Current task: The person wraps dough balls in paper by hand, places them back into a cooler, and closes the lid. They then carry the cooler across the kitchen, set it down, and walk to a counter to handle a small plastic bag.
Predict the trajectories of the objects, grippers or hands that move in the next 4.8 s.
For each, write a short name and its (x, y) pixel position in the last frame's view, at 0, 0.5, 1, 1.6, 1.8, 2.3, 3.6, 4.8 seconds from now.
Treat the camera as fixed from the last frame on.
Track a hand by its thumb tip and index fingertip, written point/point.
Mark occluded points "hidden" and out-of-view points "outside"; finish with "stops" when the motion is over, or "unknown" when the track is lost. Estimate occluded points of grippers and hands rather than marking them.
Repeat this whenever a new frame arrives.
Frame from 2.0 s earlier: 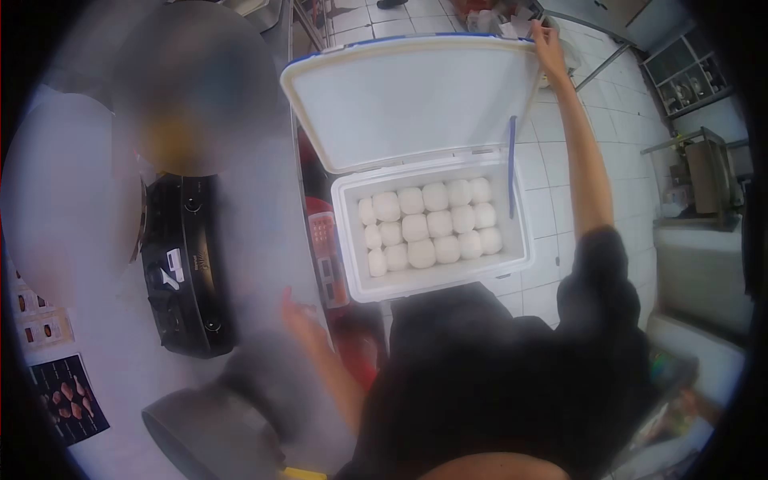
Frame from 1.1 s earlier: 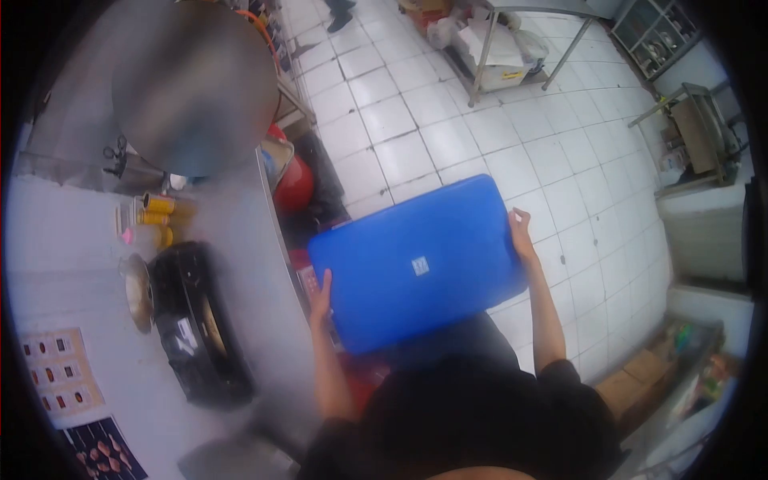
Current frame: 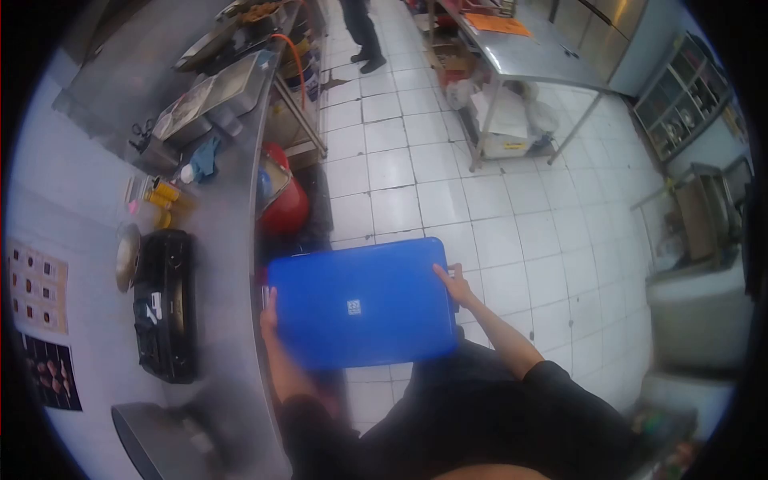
blue cooler box: (358, 305) (365, 287) (374, 246) (371, 241) (373, 240) (361, 211) (364, 72) (377, 15)
left hand: (274, 283)/(277, 300) (275, 292)/(286, 298) (300, 294)/(308, 311) (313, 288)/(317, 294) (327, 283)/(321, 303) (321, 247)/(321, 271) (337, 86)/(331, 112) (359, 22)/(360, 37)
right hand: (436, 264)/(450, 265) (426, 220)/(441, 220) (395, 164)/(411, 160) (416, 175)/(432, 164) (429, 209)/(459, 198) (408, 177)/(441, 170) (376, 74)/(404, 69) (388, 16)/(407, 12)

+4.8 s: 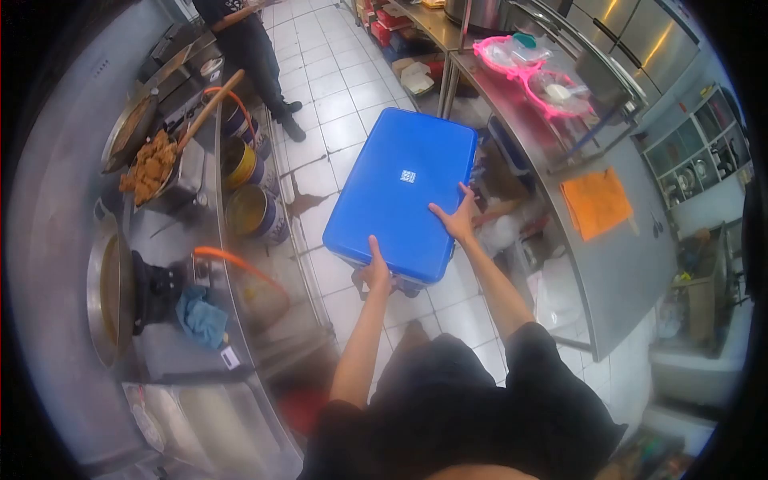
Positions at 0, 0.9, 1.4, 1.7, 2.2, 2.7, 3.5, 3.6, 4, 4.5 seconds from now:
blue cooler box: (402, 192) (357, 79) (339, 43) (334, 32) (340, 39) (341, 43) (336, 39) (337, 42) stops
dark plastic stool: (406, 287) (389, 137) (354, 90) (357, 62) hidden hidden hidden hidden hidden hidden
left hand: (372, 232)/(373, 249) (324, 105)/(328, 129) (304, 59)/(306, 81) (298, 45)/(299, 62) (299, 52)/(297, 67) (297, 56)/(295, 68) (294, 42)/(292, 59) (292, 45)/(289, 62) stops
right hand: (431, 201)/(464, 178) (372, 81)/(396, 67) (345, 46)/(369, 33) (362, 13)/outside (366, 9)/(372, 24) (369, 14)/(382, 27) (377, 13)/(382, 26) (383, 18)/(394, 27) (381, 16)/(385, 23) (379, 19)/(383, 28)

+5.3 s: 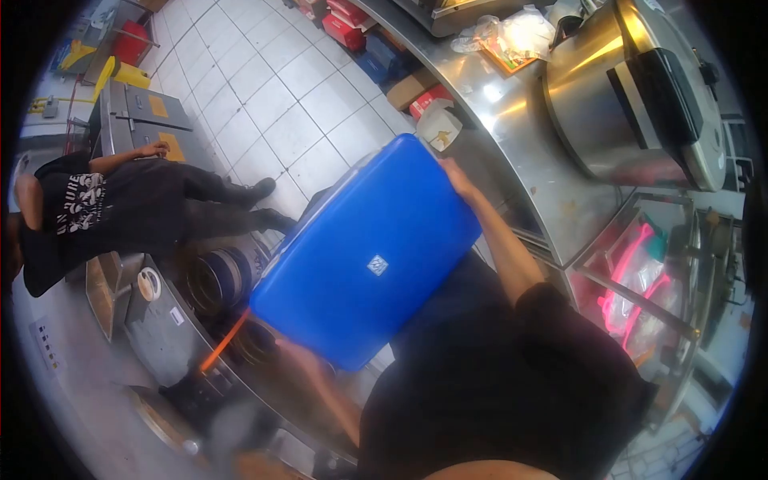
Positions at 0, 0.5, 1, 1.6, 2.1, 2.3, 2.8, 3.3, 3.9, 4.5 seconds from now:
blue cooler box: (370, 254) (419, 235) (428, 218) (432, 216) (434, 202) (427, 207) (415, 220) (427, 206) (448, 194) (471, 175)
left hand: (277, 337)/(284, 324) (328, 289)/(335, 291) (362, 265)/(359, 273) (367, 266)/(353, 273) (373, 255)/(372, 258) (366, 261)/(366, 267) (351, 283)/(351, 287) (347, 231)/(353, 239) (383, 220)/(387, 221) (423, 204)/(423, 209)

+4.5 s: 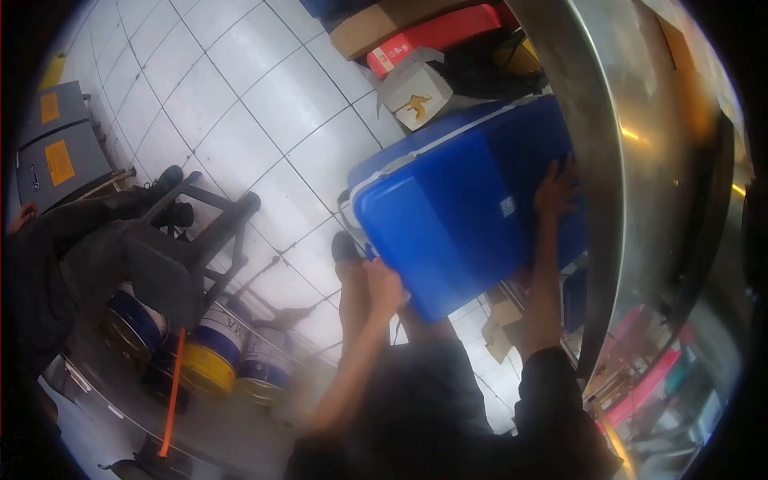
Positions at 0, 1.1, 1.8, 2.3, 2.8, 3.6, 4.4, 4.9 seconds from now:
blue cooler box: (470, 206) (432, 220) (461, 201) hidden hidden hidden hidden hidden
left hand: (383, 255)/(383, 255) (387, 251)/(387, 249) (439, 221)/(439, 220) (290, 255)/(295, 233) (83, 342)/(85, 333) (421, 277)/(410, 273) (538, 479)/(532, 474) (560, 446)/(559, 439)
right hand: (554, 159)/(571, 154) (558, 209)/(569, 205) (514, 262)/(527, 253) (505, 280)/(509, 267) (477, 385)/(484, 346) (495, 458)/(502, 416) outside (520, 449)/(522, 447)

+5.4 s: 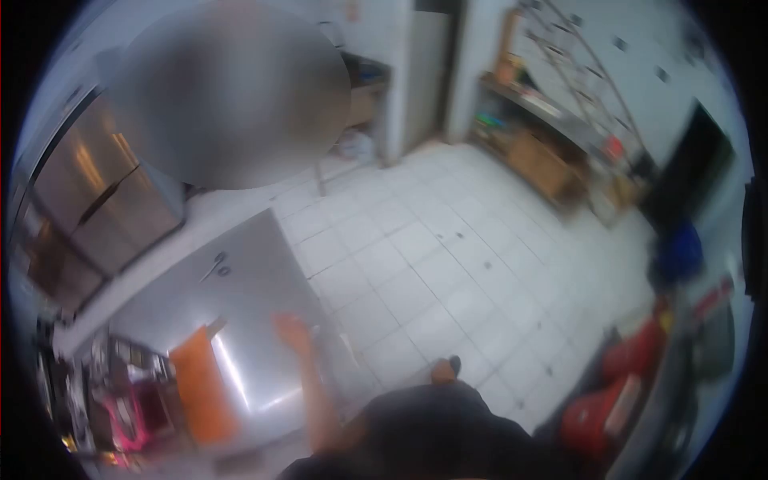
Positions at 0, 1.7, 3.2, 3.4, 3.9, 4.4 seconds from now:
small clear plastic bag: hidden hidden hidden hidden (54, 302) (104, 366)
black-handled scissors: (217, 266) (208, 277) hidden hidden (126, 333) (126, 333)
left hand: (276, 316)/(289, 316) (208, 259)/(208, 274) (139, 342)/(145, 350) (85, 303)/(84, 311) (52, 289)/(51, 293) (61, 275)/(62, 289)
right hand: (508, 462)/(507, 460) (264, 171)/(259, 168) (109, 296)/(109, 298) (101, 322)/(100, 325) (52, 299)/(45, 310) (94, 369)/(98, 376)

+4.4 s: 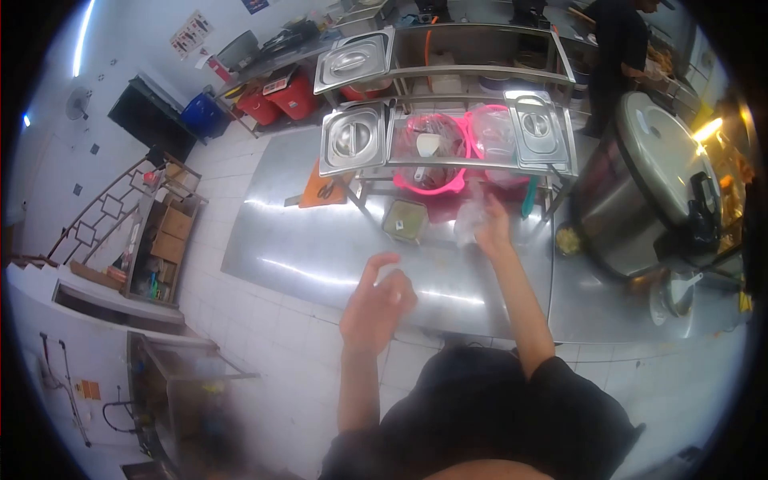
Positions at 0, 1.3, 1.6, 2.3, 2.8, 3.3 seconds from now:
small clear plastic bag: (470, 218) (566, 232) (569, 236) (547, 257) hidden hidden
left hand: (368, 270)/(398, 251) (467, 421)/(492, 429) outside (338, 413)/(338, 401) (449, 322)/(445, 324) (450, 327)/(447, 327)
right hand: (480, 200)/(477, 192) (578, 236)/(585, 216) (580, 245)/(590, 221) (478, 383)/(469, 375) (471, 331)/(481, 319) (399, 314)/(391, 302)

